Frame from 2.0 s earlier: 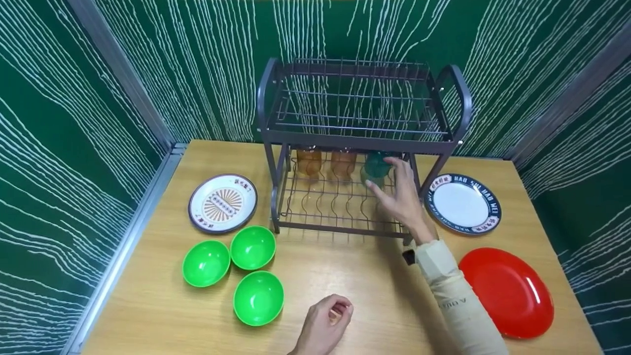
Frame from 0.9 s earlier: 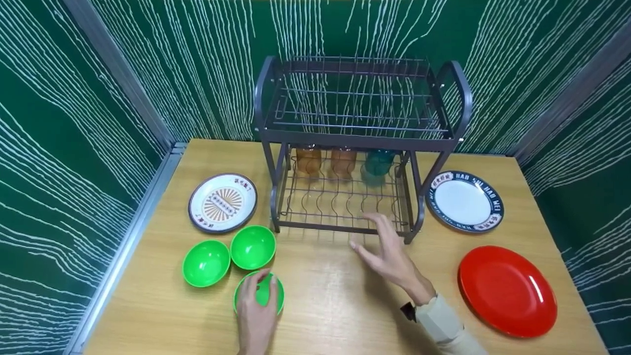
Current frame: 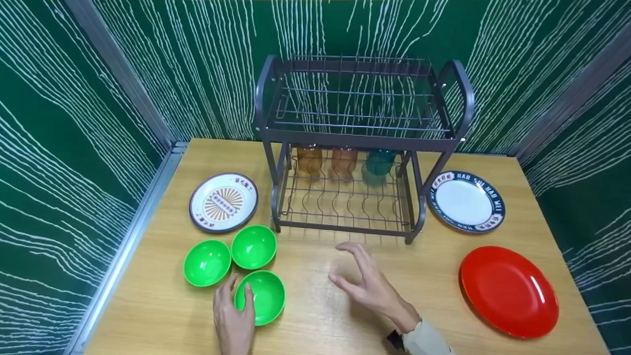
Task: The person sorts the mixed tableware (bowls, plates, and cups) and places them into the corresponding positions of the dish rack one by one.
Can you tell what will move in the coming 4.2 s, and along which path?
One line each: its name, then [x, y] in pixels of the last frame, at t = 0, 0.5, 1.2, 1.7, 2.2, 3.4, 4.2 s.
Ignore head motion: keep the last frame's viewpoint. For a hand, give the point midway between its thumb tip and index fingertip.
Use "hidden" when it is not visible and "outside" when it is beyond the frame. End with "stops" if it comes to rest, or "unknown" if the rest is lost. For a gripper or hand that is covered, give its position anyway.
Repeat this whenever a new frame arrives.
green plastic bowl: [260, 298] [260, 298] [261, 297] [263, 295] [276, 292] [311, 274] [324, 260]
left hand: [255, 279] [256, 284] [251, 287] [254, 287] [267, 282] [305, 259] [313, 246]
right hand: [346, 260] [336, 270] [323, 284] [318, 284] [318, 280] [336, 257] [353, 244]

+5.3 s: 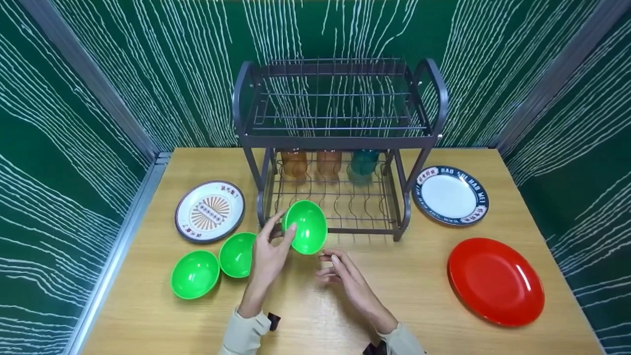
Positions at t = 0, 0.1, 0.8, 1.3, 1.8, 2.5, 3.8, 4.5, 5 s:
green plastic bowl: [305, 227] [302, 223] [294, 203] [288, 192] [287, 189] [286, 192] [284, 194] stops
left hand: [303, 216] [303, 213] [303, 193] [301, 184] [303, 181] [303, 185] [294, 183] stops
right hand: [341, 253] [341, 255] [334, 268] [326, 285] [321, 293] stops

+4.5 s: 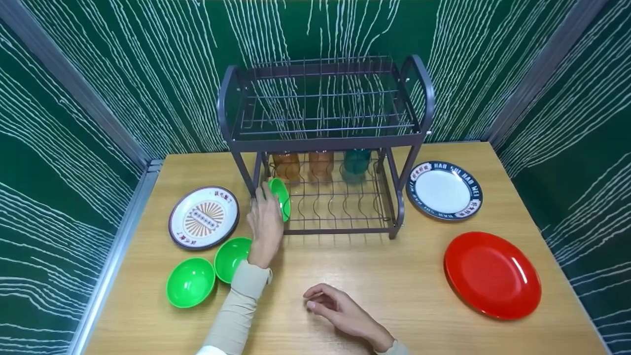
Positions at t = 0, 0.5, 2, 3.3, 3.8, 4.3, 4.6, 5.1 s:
green plastic bowl: [233, 259] [233, 259] [233, 259] [239, 258] [242, 257] [253, 261] [261, 261] [279, 265]
left hand: [284, 186] [286, 186] [245, 238] [261, 245] [265, 246] [276, 251] [285, 250] [303, 256]
right hand: [320, 299] [320, 299] [321, 295] [322, 296] [321, 294] [319, 284] [319, 279] [323, 268]

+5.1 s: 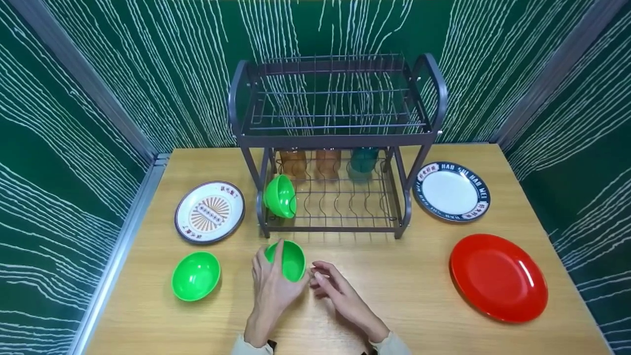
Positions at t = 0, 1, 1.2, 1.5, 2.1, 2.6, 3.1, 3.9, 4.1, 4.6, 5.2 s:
green plastic bowl: [285, 261] [320, 269] [323, 268] [329, 267] [331, 264] [334, 258] [333, 256] [319, 226] [313, 218] [306, 204] [300, 190]
left hand: [308, 254] [342, 264] [348, 264] [352, 262] [332, 241] [326, 241] [326, 237] [317, 209] [314, 202] [310, 187] [310, 172]
right hand: [328, 266] [340, 254] [345, 255] [352, 252] [361, 251] [362, 246] [362, 243] [360, 252] [359, 256] [358, 259] [351, 270]

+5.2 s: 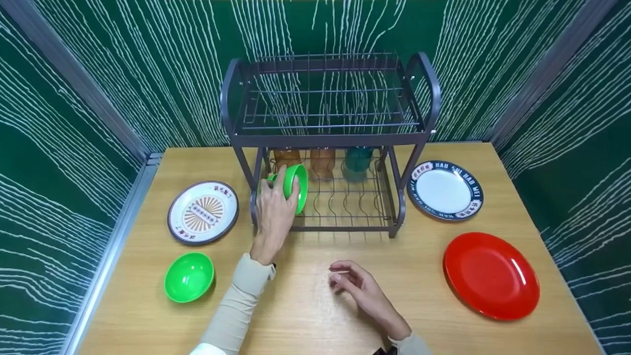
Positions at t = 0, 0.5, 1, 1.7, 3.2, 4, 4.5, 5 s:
left hand: [303, 172] [311, 170] [314, 174] [311, 177] [302, 181] [297, 192] [261, 225] [237, 240]
right hand: [346, 269] [344, 272] [344, 274] [351, 273] [382, 282] [389, 283] [382, 284] [371, 279]

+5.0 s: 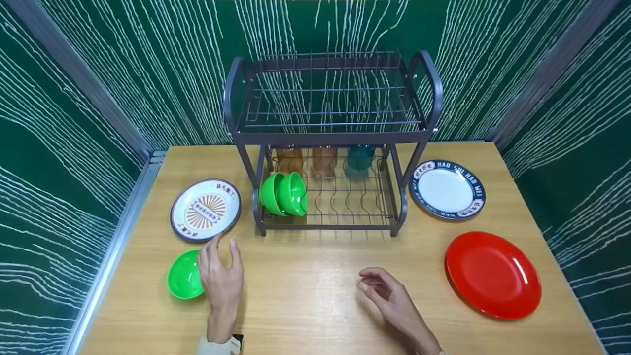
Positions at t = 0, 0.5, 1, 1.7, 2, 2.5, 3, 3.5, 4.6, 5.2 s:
green plastic bowl: [189, 274] [189, 274] [189, 274] [192, 273] [192, 273] [194, 272] [211, 265] [233, 263] [284, 266] [313, 268]
left hand: [240, 237] [215, 249] [192, 262] [185, 269] [182, 276] [187, 280] [202, 270] [227, 262] [280, 257] [308, 255]
right hand: [373, 277] [366, 272] [363, 270] [360, 271] [360, 273] [357, 270] [352, 266] [349, 267] [344, 257] [347, 248]

